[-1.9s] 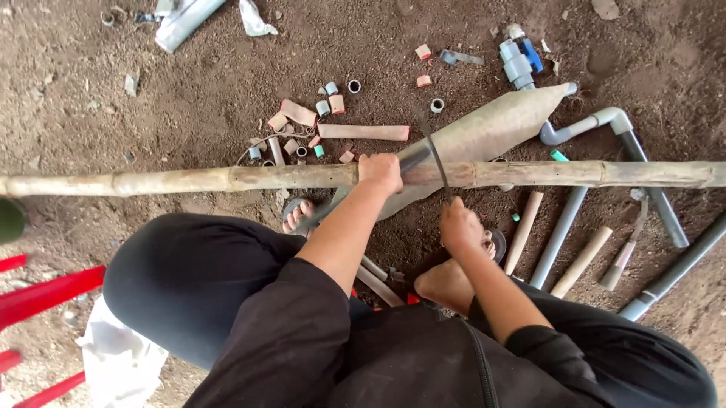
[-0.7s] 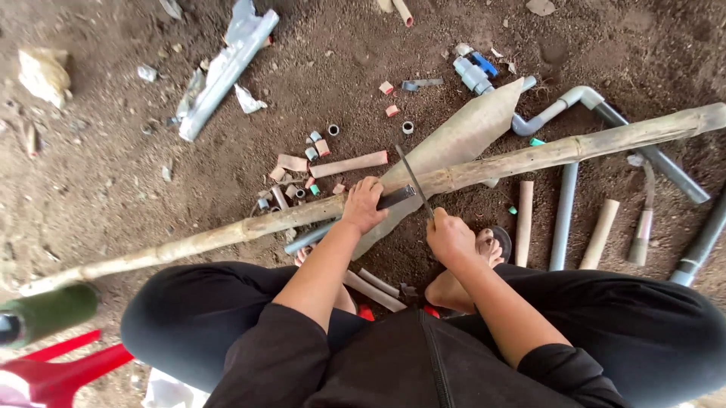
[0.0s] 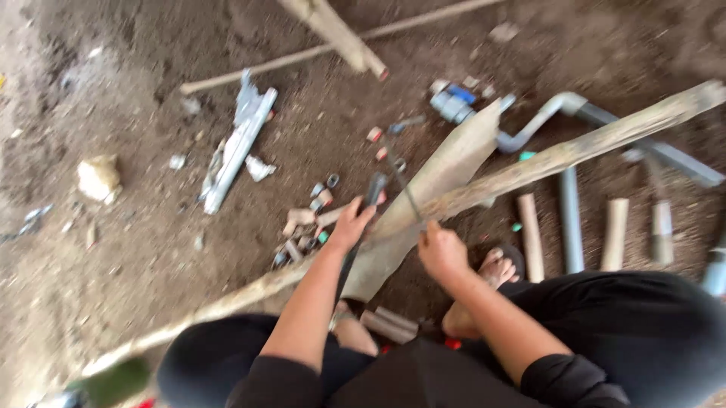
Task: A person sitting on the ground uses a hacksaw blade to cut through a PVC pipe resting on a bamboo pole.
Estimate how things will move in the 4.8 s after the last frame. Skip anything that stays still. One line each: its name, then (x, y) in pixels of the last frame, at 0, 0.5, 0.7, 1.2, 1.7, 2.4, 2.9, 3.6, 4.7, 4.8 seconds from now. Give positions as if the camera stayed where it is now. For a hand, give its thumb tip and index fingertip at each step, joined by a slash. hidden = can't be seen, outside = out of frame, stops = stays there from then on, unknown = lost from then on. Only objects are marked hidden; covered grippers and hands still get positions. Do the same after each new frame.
dark gray PVC pipe: (356, 230) (362, 242) (361, 249) (364, 240) (362, 255) stops
hacksaw blade: (405, 188) (407, 193) (409, 202) (428, 167) (417, 202) (418, 208) (424, 211) (417, 196) (420, 210) (421, 212)
left hand: (370, 206)/(370, 201) (384, 225)/(375, 217) (394, 232)/(379, 223) (414, 219)/(404, 215) (402, 232)/(391, 218) (410, 236)/(397, 216) (420, 236)/(403, 223) stops
right hand: (422, 237)/(431, 241) (437, 243)/(447, 243) (443, 246)/(452, 252) (450, 229)/(456, 233) (447, 246)/(458, 253) (450, 251)/(461, 258) (454, 257)/(462, 258) (439, 240)/(444, 237) (447, 257)/(459, 265) (448, 256)/(460, 264)

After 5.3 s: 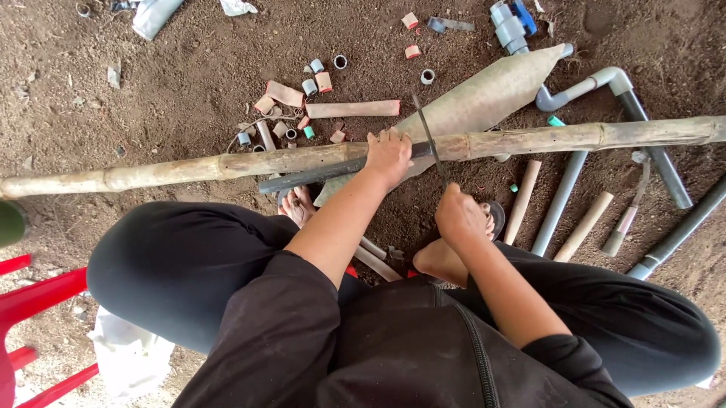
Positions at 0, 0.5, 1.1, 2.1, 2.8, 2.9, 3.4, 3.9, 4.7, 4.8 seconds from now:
hacksaw blade: (430, 139) (435, 141) (430, 142) (423, 125) (432, 137) (431, 139) (424, 142) (430, 134) stops
right hand: (446, 198)/(450, 204) (447, 204)/(452, 205) (442, 209)/(450, 217) (429, 183)/(435, 183) (441, 201)/(449, 211) (441, 203)/(449, 213) (433, 210)/(439, 217) (440, 207)/(444, 208) (438, 192)/(446, 205) (443, 185)/(445, 198)

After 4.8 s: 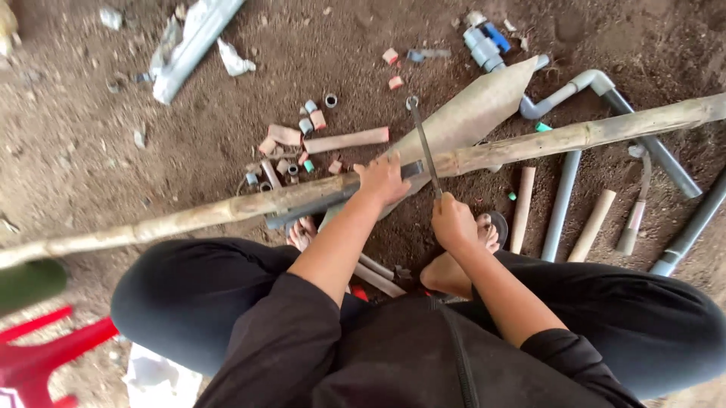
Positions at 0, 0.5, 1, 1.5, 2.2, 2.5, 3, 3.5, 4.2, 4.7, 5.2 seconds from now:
hacksaw blade: (425, 150) (414, 156) (418, 163) (417, 155) (424, 147) (423, 147) (413, 155) (411, 160) (411, 155) (421, 157) (417, 160)

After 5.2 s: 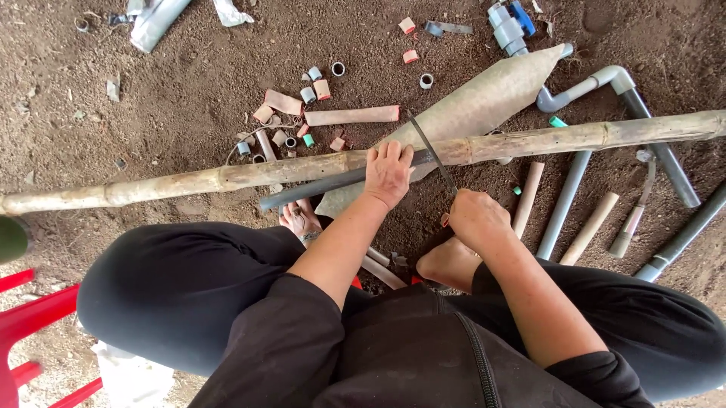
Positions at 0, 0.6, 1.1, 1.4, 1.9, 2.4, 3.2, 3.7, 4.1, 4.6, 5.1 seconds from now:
hacksaw blade: (431, 151) (430, 140) (433, 150) (431, 151) (427, 140) (427, 142) (429, 143) (422, 147) (421, 144) (419, 143) (416, 139)
left hand: (413, 166)/(410, 145) (415, 159)/(412, 145) (410, 157)/(412, 146) (410, 156)/(411, 145) (411, 161)/(406, 144) (410, 160)/(404, 144) (403, 167)/(393, 152) (401, 168)/(393, 151) (401, 171)/(395, 154) (398, 155)/(395, 152) (399, 161)/(396, 159)
right hand: (459, 206)/(462, 215) (457, 196)/(459, 202) (453, 204)/(458, 214) (455, 209)/(460, 216) (446, 199)/(448, 201) (451, 208)/(454, 209) (448, 198)/(455, 207) (441, 198)/(447, 205) (446, 200)/(449, 204) (444, 197)/(444, 197) (439, 190)/(442, 190)

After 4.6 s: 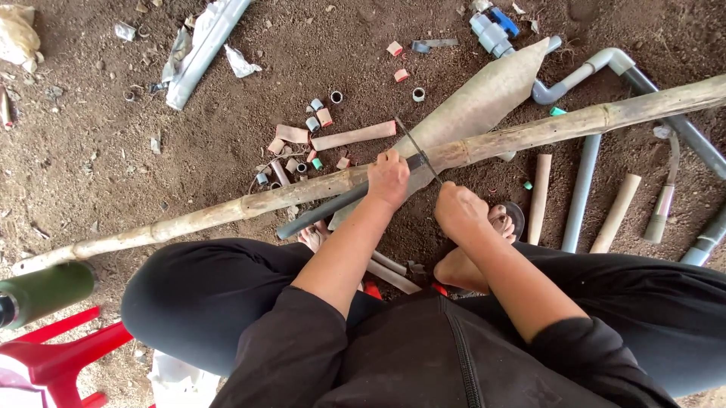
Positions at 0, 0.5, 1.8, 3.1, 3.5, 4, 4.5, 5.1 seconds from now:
hacksaw blade: (420, 152) (417, 148) (424, 153) (427, 130) (428, 152) (426, 152) (429, 149) (422, 155)
right hand: (449, 201)/(450, 201) (446, 195)/(449, 195) (456, 204)/(464, 207) (446, 183)/(450, 190) (453, 202)/(460, 210) (450, 202)/(459, 210) stops

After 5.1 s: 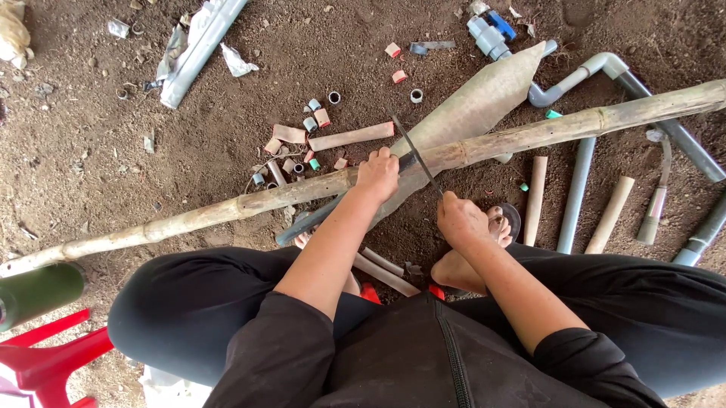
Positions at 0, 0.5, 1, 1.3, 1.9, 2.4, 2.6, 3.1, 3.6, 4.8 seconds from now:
dark gray PVC pipe: (347, 199) (350, 197) (360, 218) (334, 228) (346, 225) stops
hacksaw blade: (417, 156) (426, 153) (411, 157) (407, 154) (378, 159) (378, 171) (378, 174) (393, 179) (369, 161) (404, 192)
left hand: (397, 176)/(392, 167) (399, 175)/(390, 167) (409, 185)/(399, 173) (372, 208)/(351, 206) (373, 202)/(360, 197) (368, 210)/(356, 217) stops
right hand: (443, 203)/(450, 210) (444, 202)/(451, 210) (436, 200)/(443, 208) (433, 197)/(438, 207) (415, 206)/(426, 215) (418, 209)/(430, 218) (420, 213)/(432, 221) (426, 225)/(429, 227) (410, 202)/(413, 204) (436, 241)/(442, 243)

